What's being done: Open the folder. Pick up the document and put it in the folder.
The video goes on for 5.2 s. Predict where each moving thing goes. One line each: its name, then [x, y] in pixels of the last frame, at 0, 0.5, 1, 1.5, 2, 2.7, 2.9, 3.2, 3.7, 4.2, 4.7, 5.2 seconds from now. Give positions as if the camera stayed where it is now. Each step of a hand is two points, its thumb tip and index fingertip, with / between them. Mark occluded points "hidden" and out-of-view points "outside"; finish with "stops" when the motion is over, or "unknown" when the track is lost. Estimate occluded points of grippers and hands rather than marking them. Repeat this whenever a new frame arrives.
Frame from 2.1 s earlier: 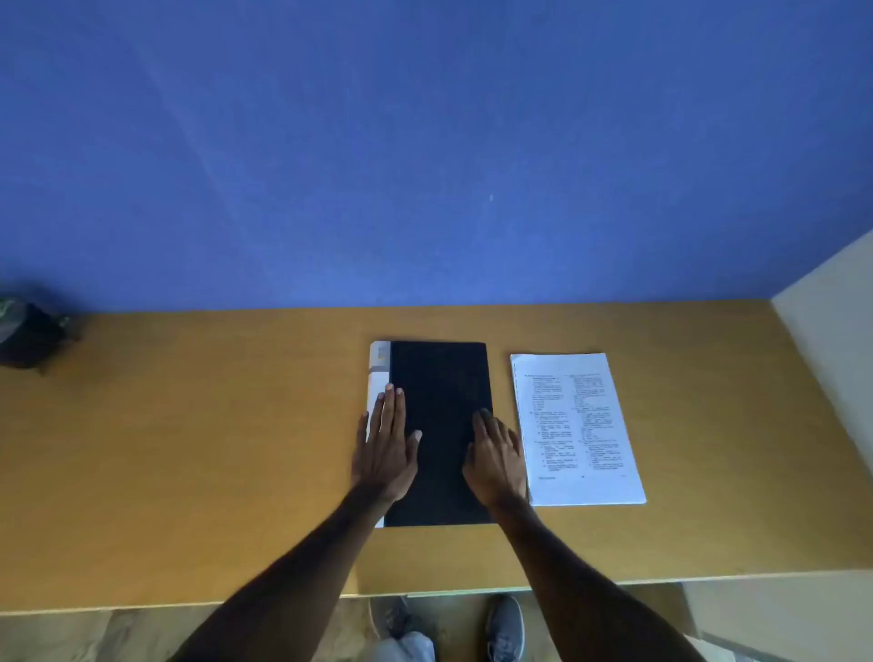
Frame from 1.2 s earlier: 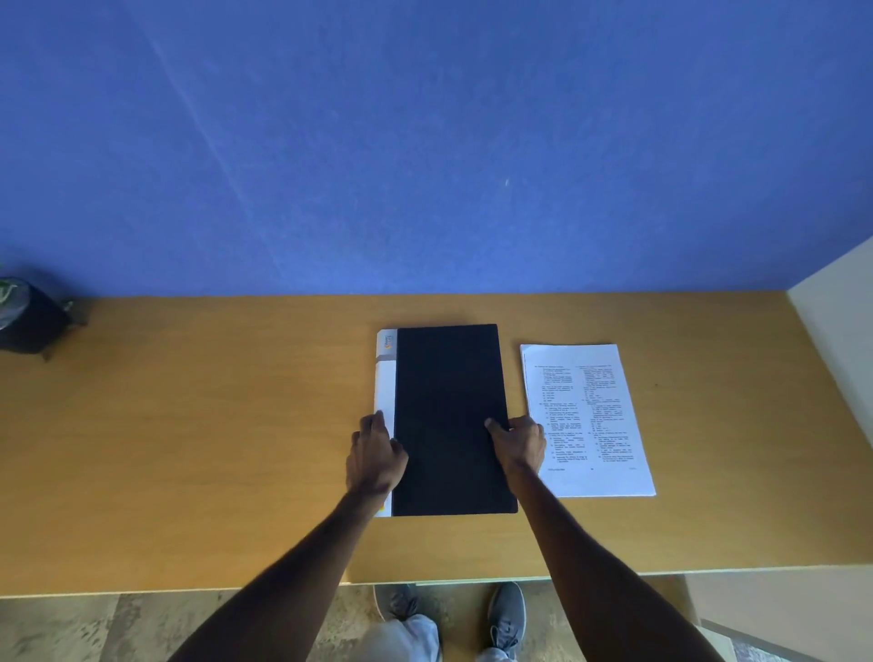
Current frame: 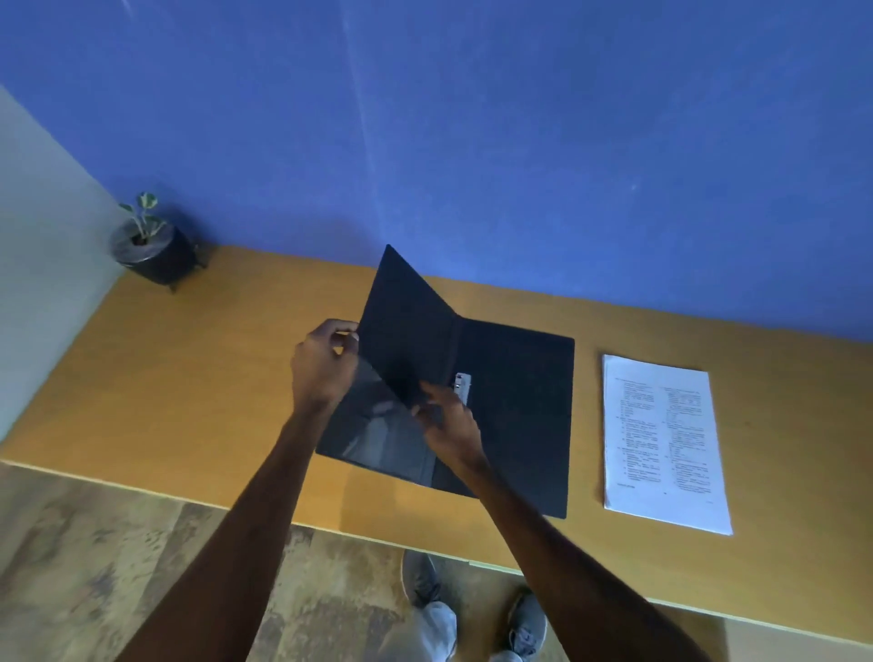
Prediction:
left hand: [351, 338]/[358, 332] [319, 379]/[317, 382] [345, 391]/[326, 374] [456, 410]/[444, 364] [459, 413]/[440, 364] [455, 390]/[464, 381] [454, 370]/[459, 366] [449, 356]/[459, 352] [446, 365]/[457, 349] [455, 357]/[455, 329] [604, 423]/[596, 395] [633, 439]/[617, 410]
right hand: [419, 409]/[422, 382] [387, 441]/[398, 393] [400, 434]/[406, 390] [503, 422]/[523, 388] [506, 428]/[524, 392] [507, 428]/[525, 393] [506, 428]/[524, 394] [506, 428]/[524, 394] [506, 429]/[524, 395] [515, 414]/[534, 384] [681, 458]/[708, 426] [702, 463]/[716, 450]

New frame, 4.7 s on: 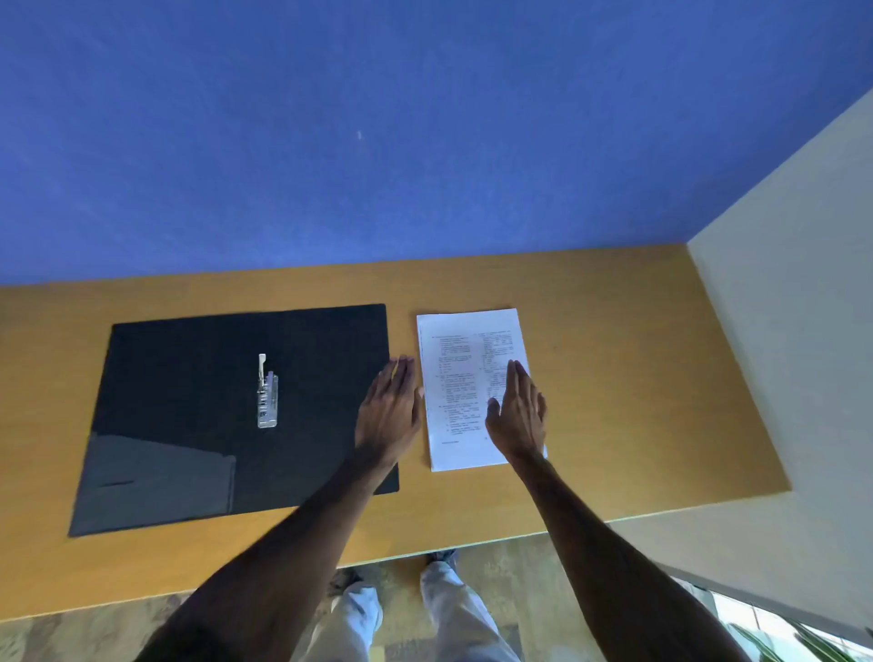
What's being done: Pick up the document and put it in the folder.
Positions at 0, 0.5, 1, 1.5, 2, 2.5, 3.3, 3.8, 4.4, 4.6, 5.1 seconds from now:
stack of printed pages: [479, 389] [484, 388] [483, 388] [483, 392] [478, 374] [495, 309] [473, 344] [480, 358] [494, 343] stops
left hand: [416, 391]/[407, 363] [452, 396]/[436, 371] [444, 397]/[431, 364] [445, 403]/[433, 366] [437, 379]/[413, 346] [447, 314]/[448, 304] [430, 353]/[372, 322] [421, 355]/[425, 343] [430, 348]/[428, 340] [438, 356]/[439, 346] [437, 347]/[439, 339]
right hand: [496, 403]/[517, 365] [519, 400]/[533, 383] [516, 388]/[529, 374] [521, 380]/[534, 370] [520, 365]/[515, 357] [538, 326]/[536, 308] [539, 333]/[529, 325] [539, 335]/[535, 331] [556, 352]/[553, 337] [560, 356]/[556, 344] [561, 356]/[557, 345]

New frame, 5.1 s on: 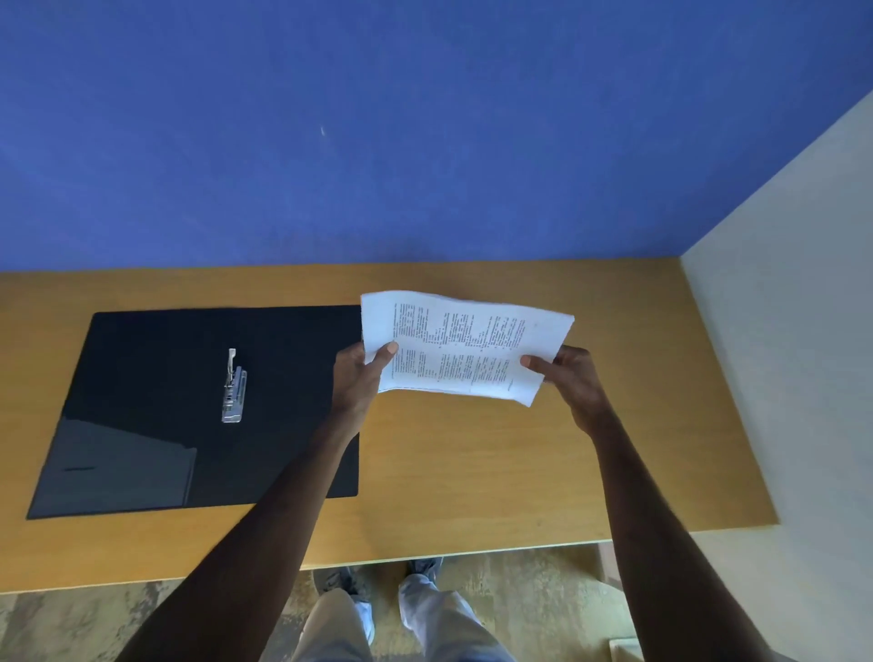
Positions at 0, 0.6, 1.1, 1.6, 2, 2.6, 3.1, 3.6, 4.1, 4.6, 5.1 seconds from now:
stack of printed pages: [461, 347] [437, 358] [374, 361] [315, 394] [304, 396] [296, 403] stops
left hand: [395, 348]/[399, 340] [378, 327]/[382, 324] [310, 352]/[312, 342] [248, 432]/[254, 426] [235, 440]/[240, 428] [220, 447]/[231, 430] [218, 440]/[225, 422] [221, 444]/[226, 426] [214, 453]/[226, 430] [182, 483]/[192, 468] [252, 504]/[261, 488]
right hand: [524, 364]/[522, 352] [459, 340]/[449, 333] [402, 345]/[400, 339] [338, 391]/[333, 385] [323, 392]/[331, 397] [319, 397]/[318, 394] [320, 399]/[354, 381] [340, 410]/[347, 383] [348, 406]/[345, 386] [355, 370]/[342, 354] [317, 344]/[298, 316]

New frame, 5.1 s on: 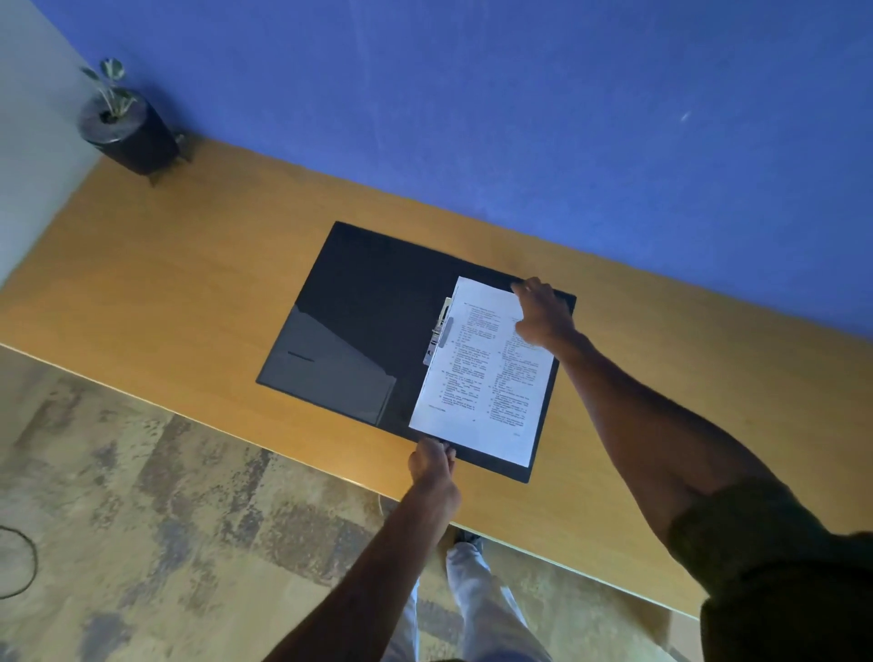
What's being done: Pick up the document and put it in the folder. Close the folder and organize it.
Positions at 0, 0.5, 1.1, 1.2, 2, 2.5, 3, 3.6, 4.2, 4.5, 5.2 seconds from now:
left hand: [439, 451]/[450, 440] [457, 442]/[458, 430] [415, 419]/[403, 410] [415, 403]/[404, 384] [421, 395]/[429, 376] [417, 346]/[423, 316] [429, 311]/[437, 288] [433, 309]/[447, 307] [427, 337]/[433, 338] [428, 345]/[432, 332] [427, 359]/[418, 307]
right hand: [530, 323]/[518, 288] [531, 317]/[518, 290] [559, 338]/[553, 311] [562, 370]/[554, 351] [548, 399]/[548, 378] [474, 389]/[490, 337] [467, 387]/[487, 333] stops

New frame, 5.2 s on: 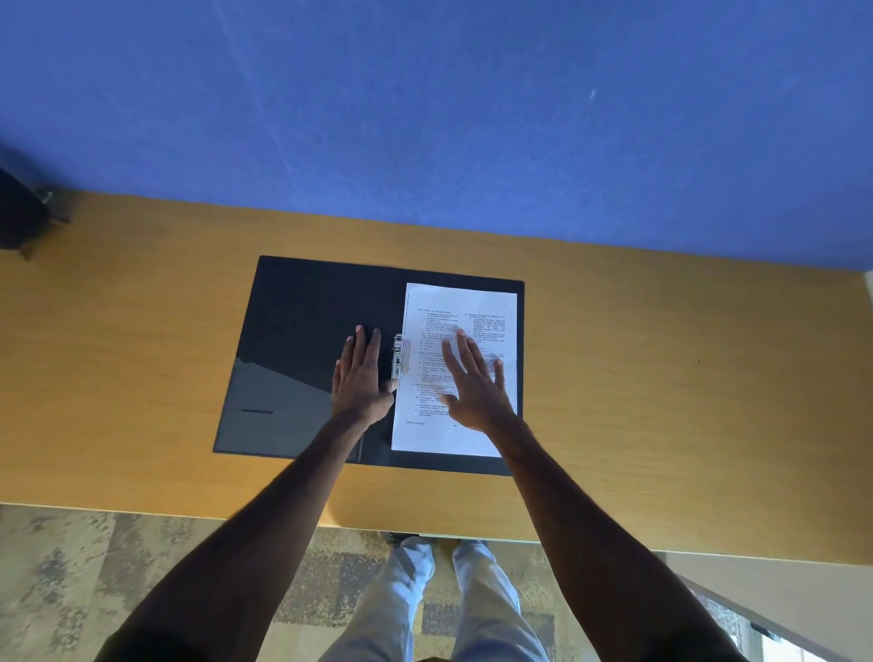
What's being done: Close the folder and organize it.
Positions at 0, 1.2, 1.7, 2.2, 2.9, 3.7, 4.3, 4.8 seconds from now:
black folder with white spine: [378, 363] [382, 367] [382, 367] [372, 368] [421, 392] [472, 378] [464, 376] [459, 375]
left hand: [394, 379]/[372, 329] [241, 380]/[229, 365] [242, 369]/[235, 368] [219, 331]/[224, 335] [388, 330]/[399, 340] [458, 402]/[461, 349] [443, 411]/[451, 363] [406, 376]/[390, 368]
right hand: [439, 399]/[447, 340] [338, 391]/[328, 346] [333, 403]/[327, 355] [334, 406]/[327, 349] [400, 342]/[403, 346] [538, 394]/[539, 374] [485, 409]/[500, 368] [499, 403]/[520, 376]

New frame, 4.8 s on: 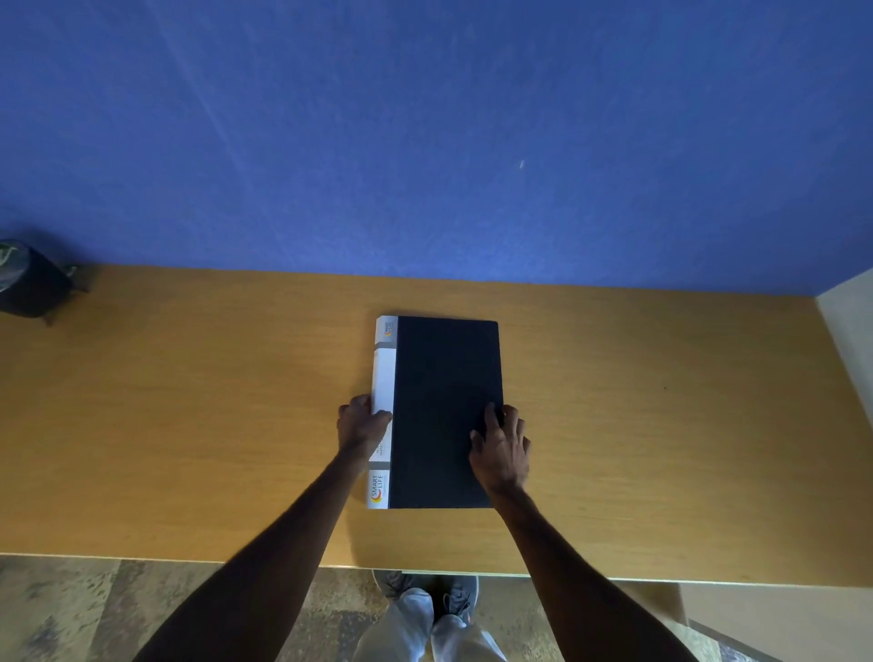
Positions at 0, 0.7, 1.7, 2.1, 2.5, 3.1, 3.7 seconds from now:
black folder with white spine: [436, 411] [427, 416] [271, 387] [229, 371] [216, 358] [216, 352] [213, 350]
left hand: [386, 414]/[374, 408] [377, 428]/[359, 405] [204, 384]/[207, 373] [160, 375]/[173, 361] [147, 361]/[160, 347] [152, 360]/[155, 337] [160, 354]/[151, 332]
right hand: [473, 436]/[493, 409] [486, 414]/[491, 405] [342, 383]/[343, 369] [295, 367]/[296, 357] [280, 357]/[284, 345] [275, 351]/[285, 339] [265, 356]/[282, 335]

